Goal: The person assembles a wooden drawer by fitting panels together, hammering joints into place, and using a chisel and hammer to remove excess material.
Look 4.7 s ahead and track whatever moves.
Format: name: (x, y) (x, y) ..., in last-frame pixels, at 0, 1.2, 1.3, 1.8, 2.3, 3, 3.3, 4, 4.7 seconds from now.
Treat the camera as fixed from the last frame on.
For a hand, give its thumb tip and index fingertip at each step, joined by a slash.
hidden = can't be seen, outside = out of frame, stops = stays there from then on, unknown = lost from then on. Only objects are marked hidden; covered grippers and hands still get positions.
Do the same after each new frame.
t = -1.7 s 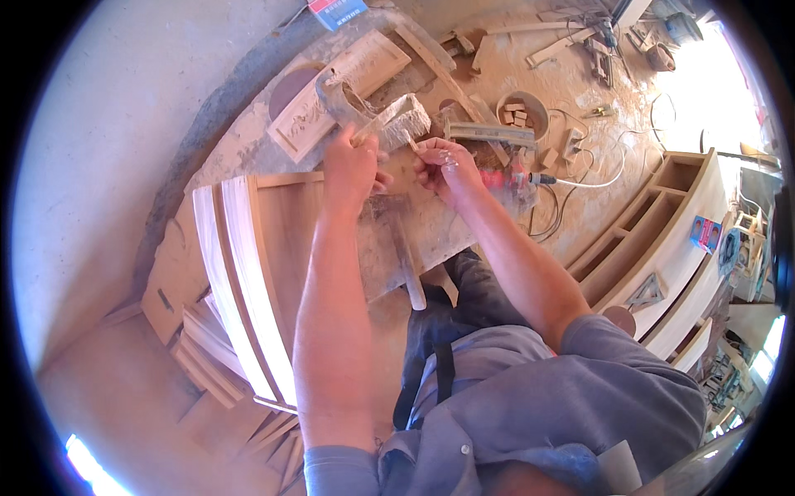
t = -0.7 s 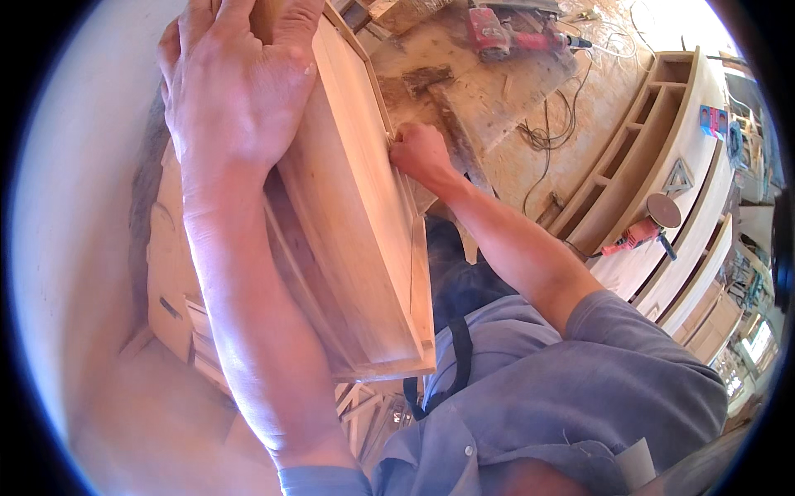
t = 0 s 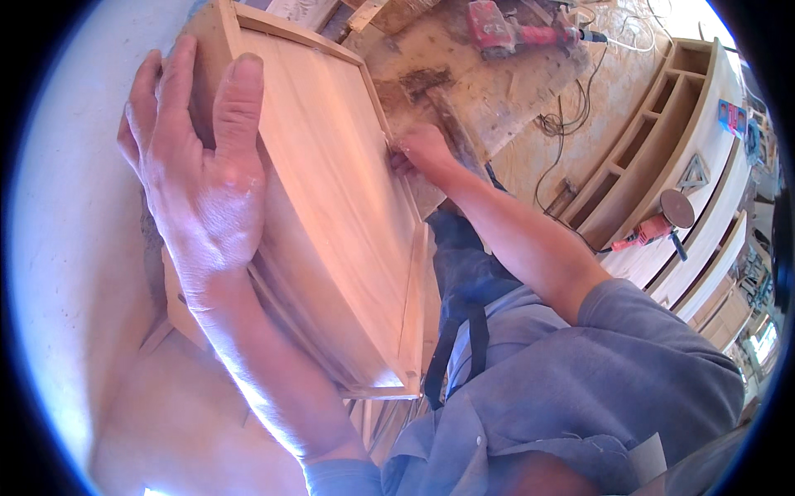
wooden-handled hatchet hammer: (452, 124) (425, 182) (424, 181) (425, 177) (426, 183) (425, 177) (434, 176) (430, 174) (427, 180)
left hand: (264, 64)/(182, 43) (245, 50)/(185, 31) unknown
right hand: (399, 149)/(394, 153) (413, 206)/(423, 199) (414, 206)/(423, 197) (418, 203)/(428, 197) (420, 208)/(430, 198) (423, 201)/(437, 191) (428, 199)/(441, 189) (425, 197)/(438, 188) (424, 205)/(438, 193)

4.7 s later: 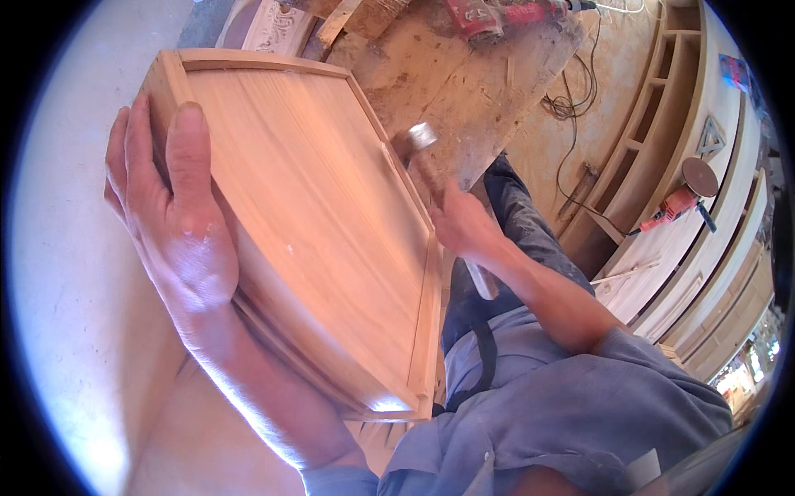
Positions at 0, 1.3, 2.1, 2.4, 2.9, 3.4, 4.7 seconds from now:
wooden drawer: (311, 232) (313, 230) (312, 226) (315, 234) (316, 218) (276, 228) (297, 329)
wooden-handled hatchet hammer: (436, 188) (434, 203) (426, 192) (428, 196) (444, 179) (479, 112) (479, 112)
left hand: (189, 107)/(144, 100) (197, 114)/(145, 101) (191, 102)/(142, 96) (194, 114)/(142, 107) (231, 134)/(153, 129) (332, 322)/(223, 311) (313, 397)/(315, 381)
right hand: (437, 215)/(451, 201) (434, 220)/(444, 208) (427, 210)/(439, 200) (429, 213)/(437, 202) (447, 197)/(451, 190) (444, 125)/(441, 112) (317, 305)/(328, 297)

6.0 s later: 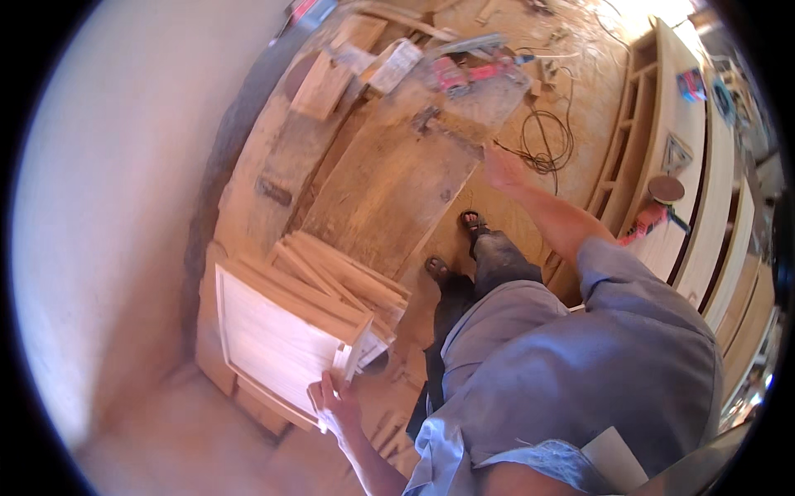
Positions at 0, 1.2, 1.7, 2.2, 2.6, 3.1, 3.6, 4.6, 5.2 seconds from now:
wooden-handled hatchet hammer: (456, 136) hidden (566, 344) (528, 235) (330, 180) (316, 176) (303, 183) (199, 266) (218, 367)
flat slotted steel chisel blade: (275, 191) (275, 191) (275, 191) (275, 191) (275, 191) (275, 191) (267, 190) (196, 385) (240, 433)
left hand: (343, 385)/(327, 373) (476, 390)/(481, 373) (454, 392)/(446, 379) (423, 370)/(417, 364) (419, 356)/(408, 350) (510, 386)/(500, 389) (457, 413)/(450, 412) (244, 339)/(203, 337) (247, 415)/(228, 415)
right hand: (488, 167)/(489, 155) (540, 362)/(539, 361) (561, 355)/(561, 358) (519, 234)/(529, 225) (335, 189)/(337, 177) (311, 181)/(315, 171) (294, 185)/(300, 175) (219, 274)/(217, 250) (227, 359)/(241, 349)

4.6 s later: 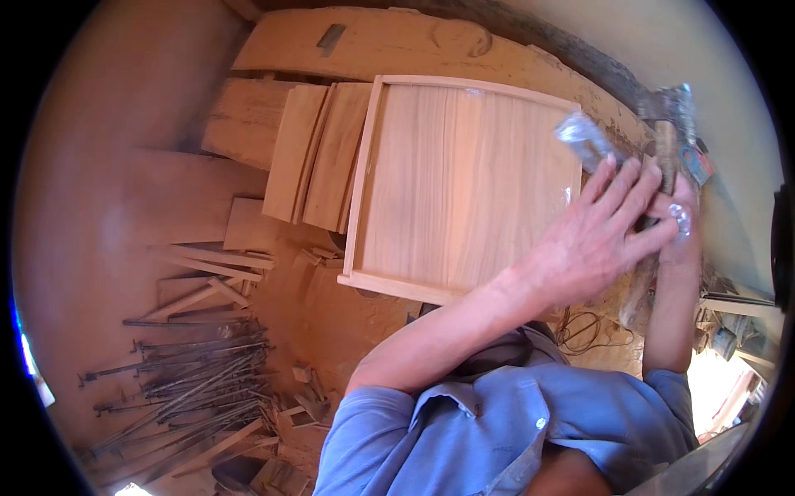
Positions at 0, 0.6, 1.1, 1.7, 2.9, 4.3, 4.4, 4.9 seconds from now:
wooden-handled hatchet hammer: (665, 167) (605, 196) (596, 211) (573, 222) (485, 173) (529, 141) (547, 152) (599, 208)
flat slotted steel chisel blade: (594, 149) (318, 157) (373, 162) (365, 152) (368, 144) (404, 206) (357, 210) (433, 143)
left hand: (620, 239)/(661, 207) (333, 149)/(320, 110) (435, 166)/(453, 141) (410, 148)/(428, 125) (360, 136)/(368, 132) (389, 240)/(403, 209) (330, 221)/(337, 191) (396, 122)/(404, 109)
right hand: (649, 185)/(647, 164) (591, 198)/(584, 210) (584, 215)/(583, 222) (554, 232)/(560, 231) (481, 210)/(486, 188) (515, 168)/(528, 108) (529, 179)/(545, 125) (582, 233)/(604, 183)

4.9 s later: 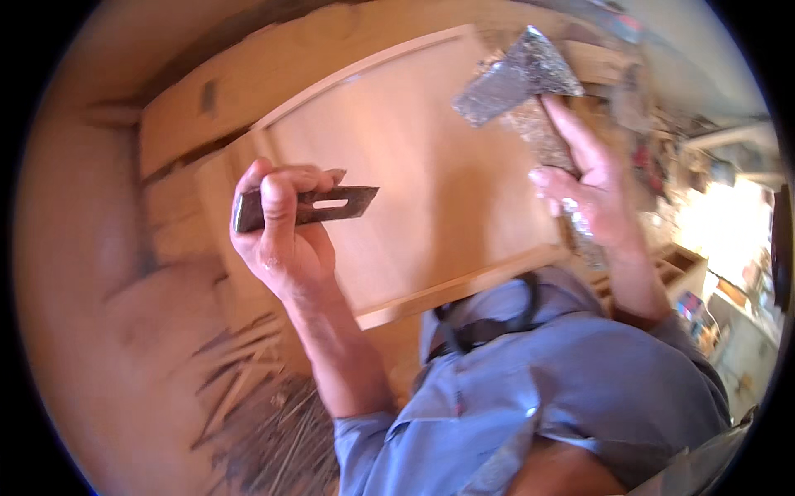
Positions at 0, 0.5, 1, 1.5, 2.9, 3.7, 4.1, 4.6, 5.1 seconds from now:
wooden-handled hatchet hammer: (544, 136) (630, 190) (615, 190) (637, 180) (685, 159) (706, 133) (638, 133) (582, 162) (569, 158)
flat slotted steel chisel blade: (308, 206) (460, 96) (461, 113) (547, 125) (548, 138) (528, 97) (498, 117) (253, 142) (316, 48)
left hand: (269, 191)/(272, 165) (474, 82)/(458, 12) (480, 117)/(473, 83) (545, 133)/(552, 109) (582, 141)/(578, 117) (538, 105)/(529, 79) (508, 111)/(501, 85) (254, 134)/(236, 126) (322, 48)/(326, 36)
right hand: (538, 175)/(535, 104) (618, 207)/(632, 156) (602, 208)/(614, 161) (627, 197)/(641, 144) (655, 180)/(689, 120) (653, 158)/(683, 77) (622, 164)/(642, 100) (574, 188)/(580, 138) (559, 181)/(566, 132)

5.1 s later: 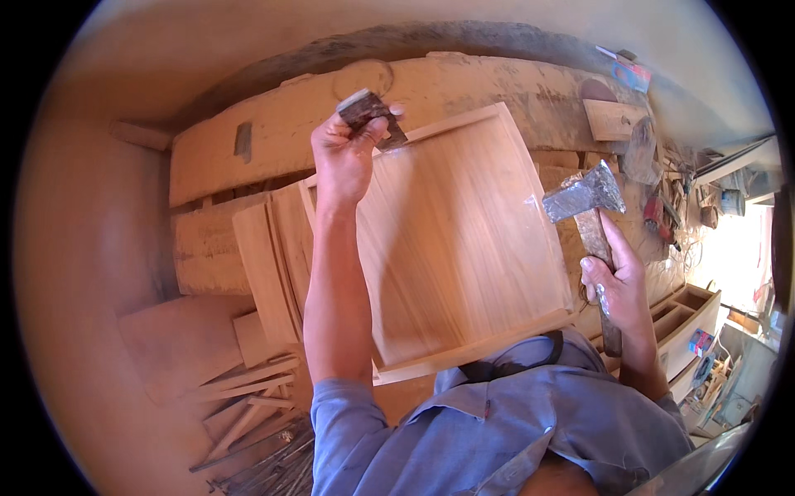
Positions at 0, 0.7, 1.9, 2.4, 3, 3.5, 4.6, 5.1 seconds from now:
wooden-handled hatchet hammer: (594, 238) (571, 221) (442, 104) (557, 106) (539, 146) (518, 145) (401, 120) (598, 189)
flat slotted steel chisel blade: (373, 120) (394, 133) (385, 129) (374, 201) (361, 140) (373, 150) (360, 150) (313, 274)
left hand: (378, 120)/(383, 109) (403, 138)/(408, 122) (394, 131)/(402, 120) (386, 196)/(392, 186) (372, 145)/(377, 131) (380, 152)/(389, 139) (373, 151)/(375, 133) (317, 270)/(304, 250)
right hand: (584, 260)/(593, 213) (563, 247)/(568, 196) (479, 150)/(451, 90) (552, 140)/(555, 69) (539, 185)/(539, 121) (523, 191)/(519, 122) (460, 171)/(415, 112) (585, 180)/(586, 152)

